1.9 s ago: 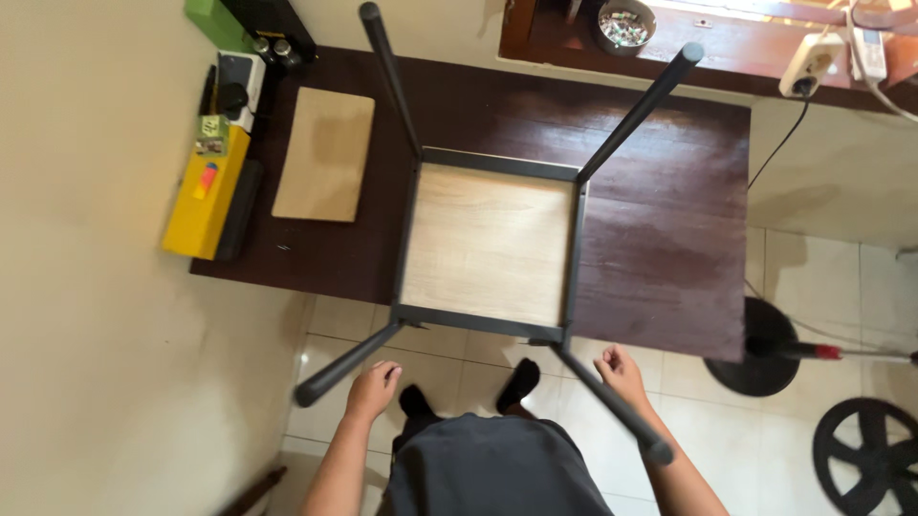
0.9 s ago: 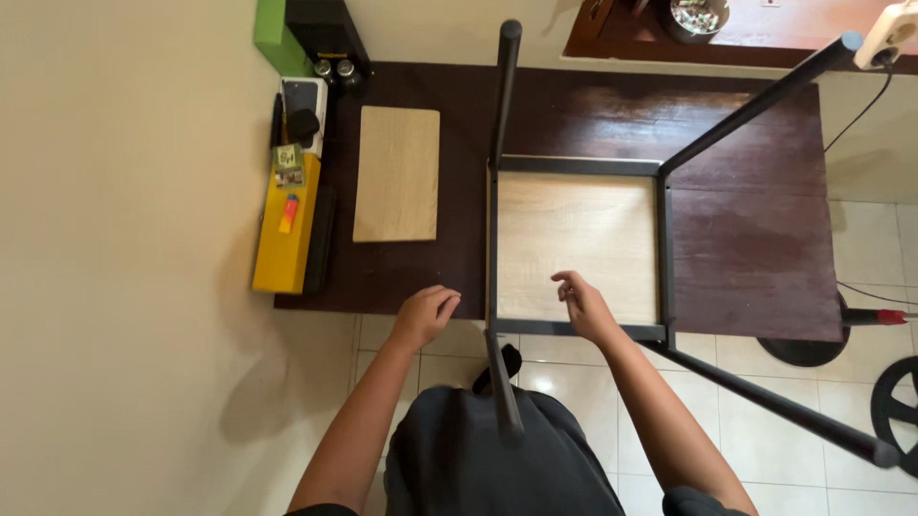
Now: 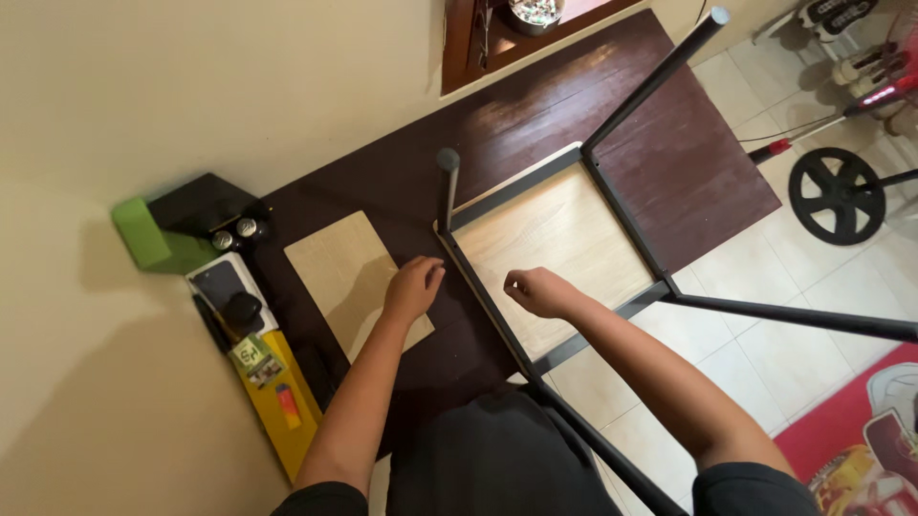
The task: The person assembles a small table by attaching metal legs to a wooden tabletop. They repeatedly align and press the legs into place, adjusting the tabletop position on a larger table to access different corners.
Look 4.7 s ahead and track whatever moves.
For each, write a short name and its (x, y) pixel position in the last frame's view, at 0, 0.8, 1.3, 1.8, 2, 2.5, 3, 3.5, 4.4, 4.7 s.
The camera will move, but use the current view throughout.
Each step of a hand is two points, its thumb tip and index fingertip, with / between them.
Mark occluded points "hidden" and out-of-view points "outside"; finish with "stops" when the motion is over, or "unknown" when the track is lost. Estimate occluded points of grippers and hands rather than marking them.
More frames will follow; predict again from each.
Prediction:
left hand: (441, 269)/(440, 263) (459, 239)/(460, 215) stops
right hand: (509, 290)/(507, 289) (483, 276)/(504, 270) (477, 262)/(492, 256) (479, 266)/(490, 258) (479, 267)/(491, 257) (483, 269)/(487, 261) (488, 266)/(486, 260) (480, 265)/(484, 255) (485, 264)/(492, 260) (476, 264)/(491, 258)

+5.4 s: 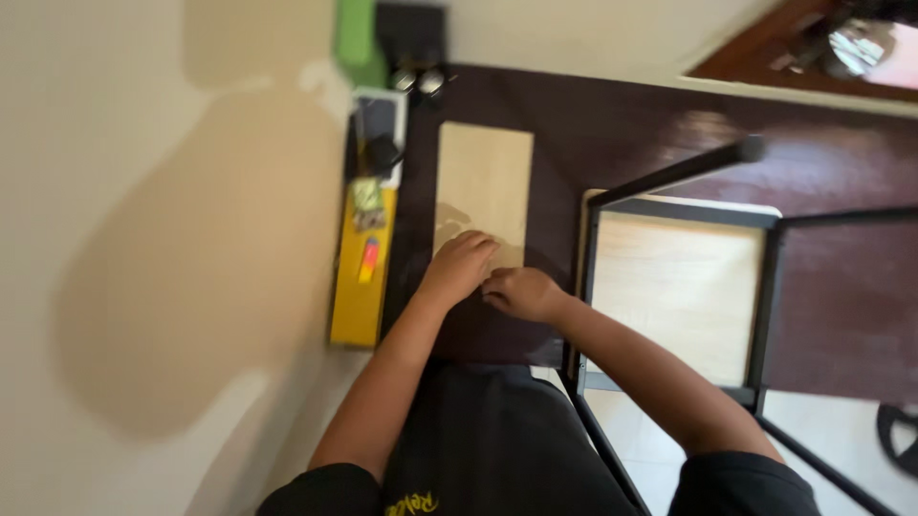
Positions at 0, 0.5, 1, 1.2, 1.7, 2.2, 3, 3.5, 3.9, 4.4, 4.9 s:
small metal hex key: hidden hidden hidden hidden (585, 223) (586, 213) (589, 199) hidden hidden hidden (586, 192)
left hand: (488, 259)/(494, 246) (446, 335)/(455, 315) (454, 316)/(464, 301) (478, 280)/(493, 265) (538, 216)/(550, 208) (557, 196)/(574, 167) (565, 183)/(584, 162) (571, 176)/(587, 155) (567, 180)/(579, 166) stops
right hand: (490, 301)/(487, 294) (472, 334)/(465, 319) (475, 334)/(474, 320) (500, 301)/(500, 286) (581, 229)/(583, 220) (585, 218)/(589, 213) (587, 205)/(595, 197) (583, 208)/(586, 197) (574, 214)/(581, 203) (586, 198)/(586, 200) (584, 200)/(588, 199)

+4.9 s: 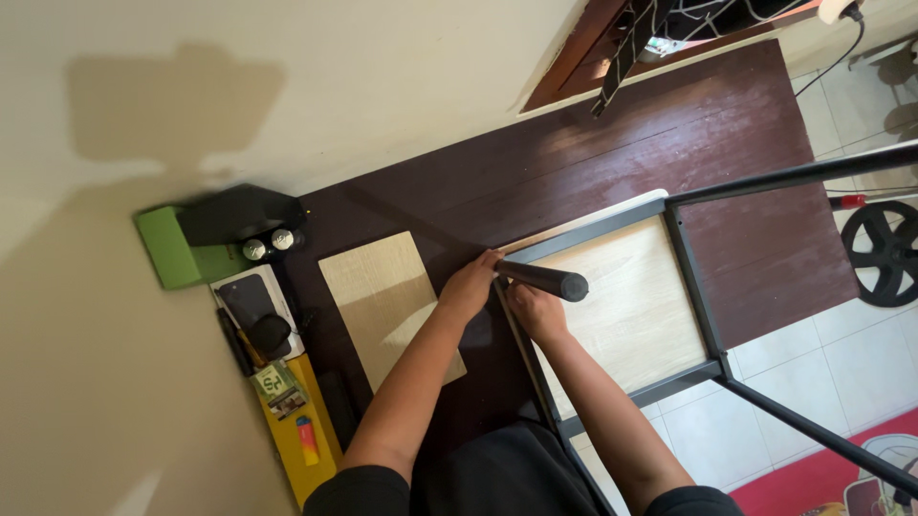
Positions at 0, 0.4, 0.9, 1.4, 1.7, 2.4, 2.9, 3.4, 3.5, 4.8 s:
right hand: (511, 291)/(514, 291) (510, 295)/(516, 301) (507, 291)/(515, 293) (505, 290)/(511, 295) (505, 289)/(512, 294) (494, 298)/(508, 275) (499, 290)/(509, 288) (495, 285)/(513, 282) (498, 291)/(506, 272) (547, 314)/(546, 305)

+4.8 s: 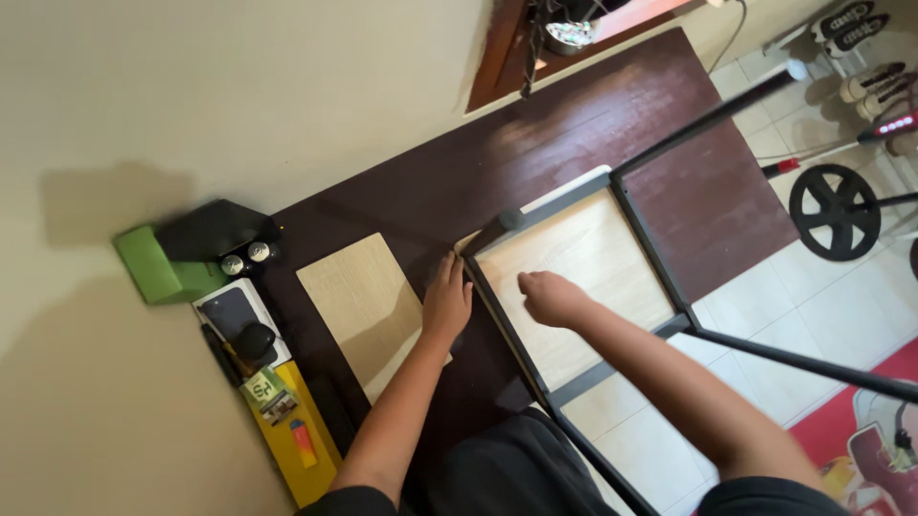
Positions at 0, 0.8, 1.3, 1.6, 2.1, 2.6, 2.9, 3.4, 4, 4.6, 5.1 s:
small metal hex key: hidden (643, 368) (749, 402) (785, 397) (777, 339) (724, 299) (712, 299) (715, 295) (717, 297) (723, 299) (723, 309)
left hand: (471, 278)/(459, 252) (576, 382)/(577, 370) (618, 487)/(618, 480) (702, 467)/(700, 460) (677, 371)/(672, 347) (687, 351)/(662, 335) (680, 345)/(651, 312) stops
right hand: (529, 299)/(527, 291) (643, 370)/(640, 362) (754, 404)/(746, 398) (786, 401)/(781, 395) (779, 339)/(775, 333) (730, 299)/(730, 297) (716, 301)/(719, 295) (717, 298)/(722, 292) (718, 299)/(724, 293) (724, 299)/(731, 294) (726, 309)/(732, 304)

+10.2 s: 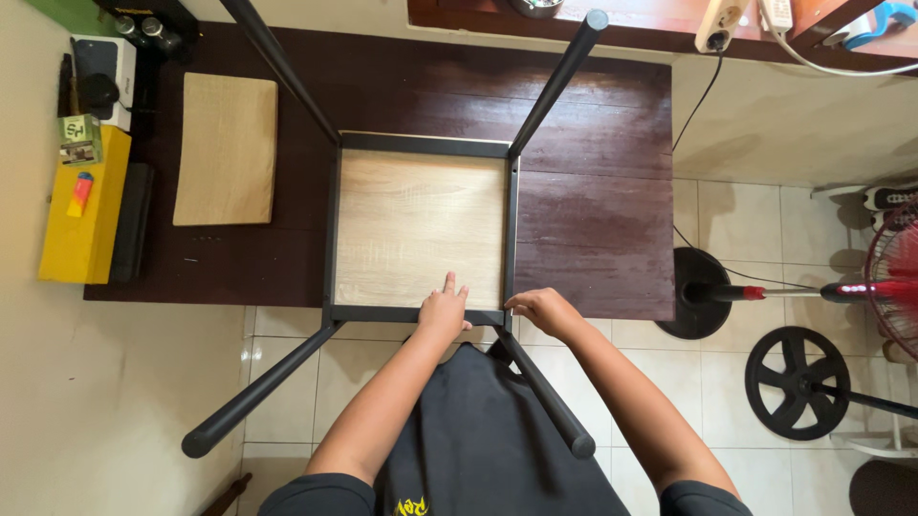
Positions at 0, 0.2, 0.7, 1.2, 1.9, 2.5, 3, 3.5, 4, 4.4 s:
right hand: (514, 309)/(507, 304) (522, 298)/(512, 295) (517, 304)/(514, 301) (519, 312)/(518, 313) (516, 304)/(513, 307) (509, 310)/(513, 303) (515, 325)/(508, 307) (495, 315)/(505, 311) (507, 289)/(511, 287) (516, 298)/(526, 297)

